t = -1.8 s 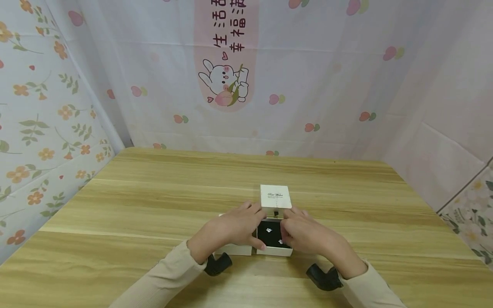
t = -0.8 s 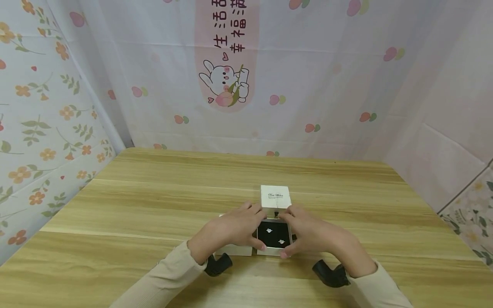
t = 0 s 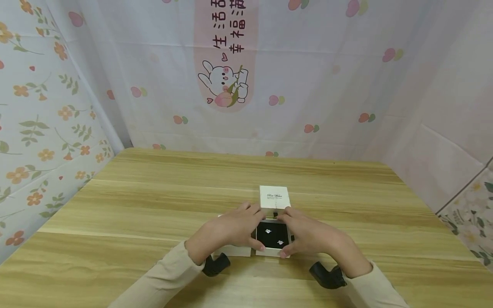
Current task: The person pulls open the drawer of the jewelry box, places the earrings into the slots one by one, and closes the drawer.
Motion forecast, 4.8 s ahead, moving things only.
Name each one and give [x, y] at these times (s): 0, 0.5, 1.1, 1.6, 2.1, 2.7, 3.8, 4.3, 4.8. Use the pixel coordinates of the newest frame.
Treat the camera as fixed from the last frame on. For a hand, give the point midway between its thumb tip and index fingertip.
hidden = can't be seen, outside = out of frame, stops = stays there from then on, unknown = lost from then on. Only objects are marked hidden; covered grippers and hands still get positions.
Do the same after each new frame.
white jewelry box sleeve: [234, 245] [234, 245] [235, 237] stops
left hand: [268, 234] [267, 234] [253, 235] [246, 237] [247, 236] stops
right hand: [281, 238] [281, 238] [282, 238] [282, 237] [282, 238] [280, 237] [273, 236] [269, 235] [265, 234]

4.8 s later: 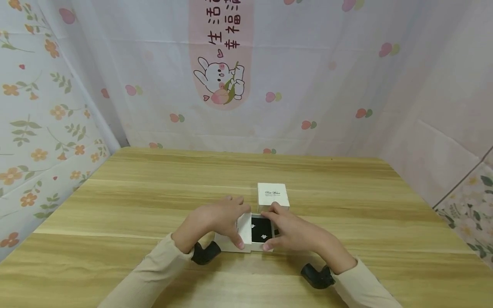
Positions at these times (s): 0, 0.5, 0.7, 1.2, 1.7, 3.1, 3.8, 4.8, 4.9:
white jewelry drawer with black lining: [262, 233] [260, 233] [260, 232] [256, 232] [256, 232] [255, 231] stops
right hand: [263, 231] [260, 231] [259, 230] [253, 229] [258, 222] [264, 234] [260, 234] [255, 234] [254, 234]

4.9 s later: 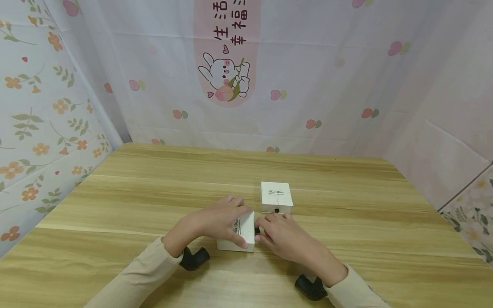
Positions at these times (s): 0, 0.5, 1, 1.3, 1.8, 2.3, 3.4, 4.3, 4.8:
white jewelry box sleeve: [236, 231] [237, 231] [238, 231] [241, 231] [244, 225] [245, 221] [245, 205] [246, 196] [246, 195]
left hand: [253, 232] [253, 231] [253, 226] [252, 230] [247, 226] [246, 225] [244, 209] [245, 200] [246, 199]
right hand: [258, 234] [258, 230] [257, 227] [257, 229] [260, 233] [261, 234] [263, 221] [266, 215] [264, 212]

